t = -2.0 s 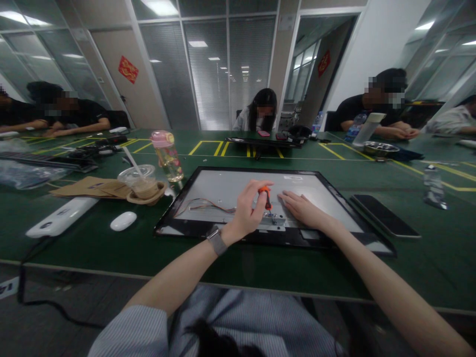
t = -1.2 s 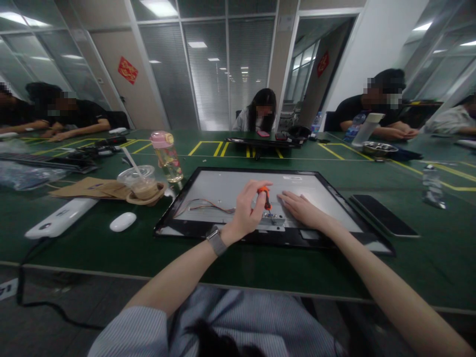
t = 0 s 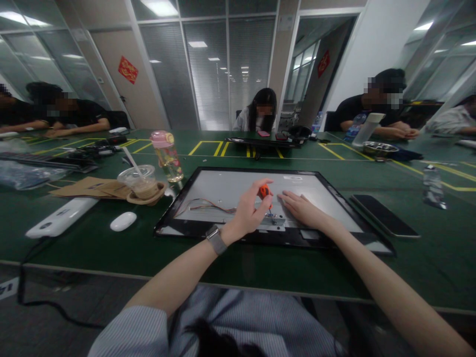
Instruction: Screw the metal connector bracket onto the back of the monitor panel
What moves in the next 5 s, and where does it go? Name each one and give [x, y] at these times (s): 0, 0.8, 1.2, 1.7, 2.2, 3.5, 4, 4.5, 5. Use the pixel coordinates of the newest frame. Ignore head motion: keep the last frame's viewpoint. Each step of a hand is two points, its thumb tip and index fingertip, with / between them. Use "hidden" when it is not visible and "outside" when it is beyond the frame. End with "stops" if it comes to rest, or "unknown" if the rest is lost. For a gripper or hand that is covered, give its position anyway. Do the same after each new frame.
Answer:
left hand: [270, 196]/[273, 183] [271, 200]/[271, 179] [269, 195]/[271, 175] [265, 190]/[271, 179] [259, 190]/[270, 178] [270, 193]/[274, 182] [268, 193]/[272, 182] [265, 190]/[272, 179] [262, 190]/[271, 177]

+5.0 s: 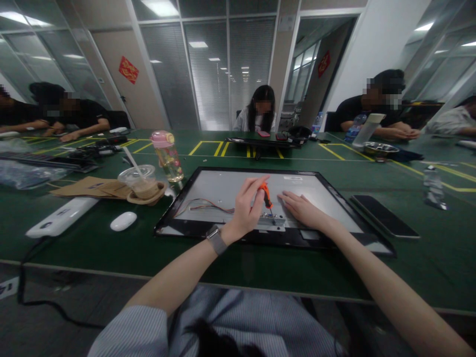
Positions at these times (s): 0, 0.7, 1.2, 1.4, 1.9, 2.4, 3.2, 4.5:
left hand: [262, 190]/[271, 177] [263, 189]/[271, 177] [268, 190]/[270, 180] [265, 190]/[268, 179] [267, 190]/[271, 182] [266, 188]/[269, 183] [255, 183]/[263, 174] [265, 188]/[271, 179]

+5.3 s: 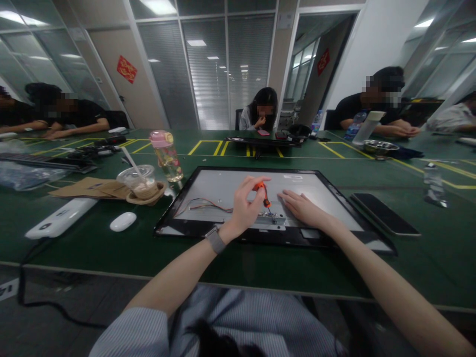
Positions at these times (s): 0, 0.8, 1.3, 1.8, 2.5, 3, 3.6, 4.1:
left hand: [261, 187]/[271, 182] [261, 187]/[269, 172] [259, 188]/[272, 183] [267, 190]/[274, 186] stops

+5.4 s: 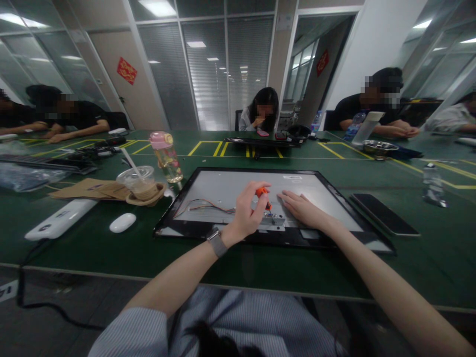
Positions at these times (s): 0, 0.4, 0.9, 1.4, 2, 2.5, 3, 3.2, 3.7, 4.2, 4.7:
left hand: [265, 194]/[271, 189] [265, 194]/[271, 189] [265, 194]/[271, 189] [265, 194]/[271, 189] [265, 194]/[271, 189] [265, 194]/[271, 189] [264, 194]/[271, 188] [264, 194]/[270, 189] [265, 194]/[271, 188] [265, 193]/[271, 188] [260, 190]/[270, 179]

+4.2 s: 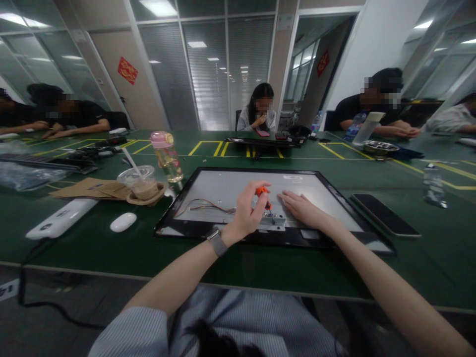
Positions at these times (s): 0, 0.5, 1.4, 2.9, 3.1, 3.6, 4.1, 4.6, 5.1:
left hand: [265, 194]/[272, 188] [260, 190]/[271, 179] [267, 192]/[271, 185] [273, 193]/[273, 176] [268, 191]/[267, 177] [268, 190]/[271, 179] [271, 193]/[273, 180] [272, 192]/[273, 185] [274, 194]/[273, 186]

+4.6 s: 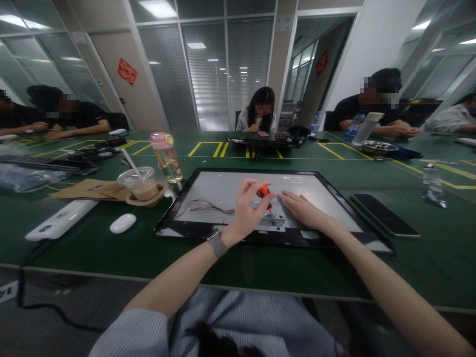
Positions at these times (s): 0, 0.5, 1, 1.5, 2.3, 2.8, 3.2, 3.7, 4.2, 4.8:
left hand: [272, 193]/[272, 185] [273, 195]/[273, 186] [277, 197]/[274, 186] [275, 195]/[267, 191] [265, 190]/[270, 180] [269, 193]/[272, 185] [257, 184]/[265, 178] [261, 185]/[269, 178] [262, 182]/[268, 177] [264, 184]/[273, 181]

